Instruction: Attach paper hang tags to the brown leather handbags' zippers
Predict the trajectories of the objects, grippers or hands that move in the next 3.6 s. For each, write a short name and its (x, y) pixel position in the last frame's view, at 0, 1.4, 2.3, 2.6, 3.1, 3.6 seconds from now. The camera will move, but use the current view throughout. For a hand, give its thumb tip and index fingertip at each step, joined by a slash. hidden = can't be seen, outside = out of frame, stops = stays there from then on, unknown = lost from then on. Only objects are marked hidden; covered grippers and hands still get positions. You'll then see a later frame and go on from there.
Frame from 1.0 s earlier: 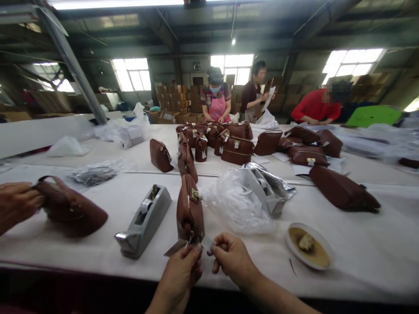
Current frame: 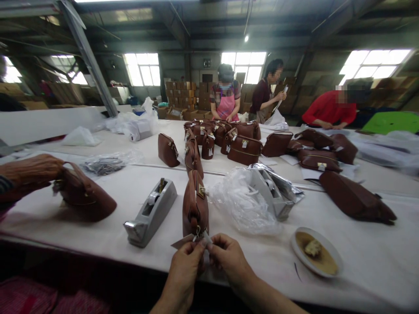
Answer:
left hand: (207, 239)/(204, 248) (202, 239)/(203, 239) (199, 240)/(202, 239) (200, 242)/(201, 242) (204, 241)/(204, 240) (204, 241)/(204, 241)

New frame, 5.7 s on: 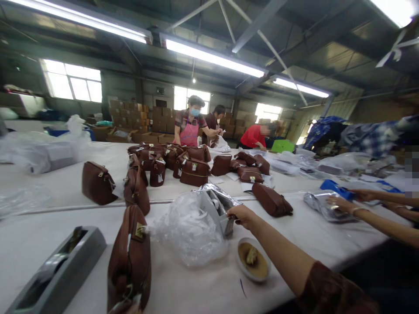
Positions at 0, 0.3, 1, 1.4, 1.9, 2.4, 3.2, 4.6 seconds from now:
brown leather handbag: hidden (131, 261) (126, 258) (126, 258) (125, 258) (125, 258) stops
small translucent plastic strip: hidden (137, 307) (134, 310) (134, 308) (132, 309) (134, 306) (133, 308) outside
right hand: (226, 209)/(228, 211) (230, 215)/(228, 214) (139, 307)/outside (137, 305)/(137, 312) (134, 304)/(137, 312) (136, 307)/outside (135, 302)/outside outside

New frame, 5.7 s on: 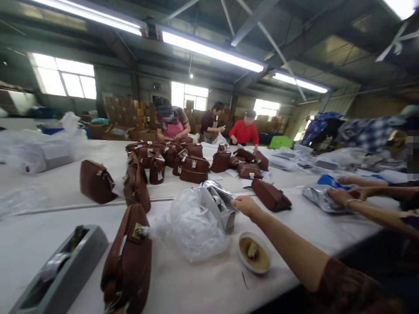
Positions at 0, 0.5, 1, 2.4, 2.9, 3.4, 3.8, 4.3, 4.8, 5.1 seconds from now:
brown leather handbag: hidden hidden (128, 262) (126, 257) (127, 258) (126, 261) (123, 262) stops
right hand: (232, 201)/(233, 207) (236, 212)/(236, 215) (227, 230)/(228, 236) (130, 312)/outside outside (137, 309)/outside outside outside outside outside

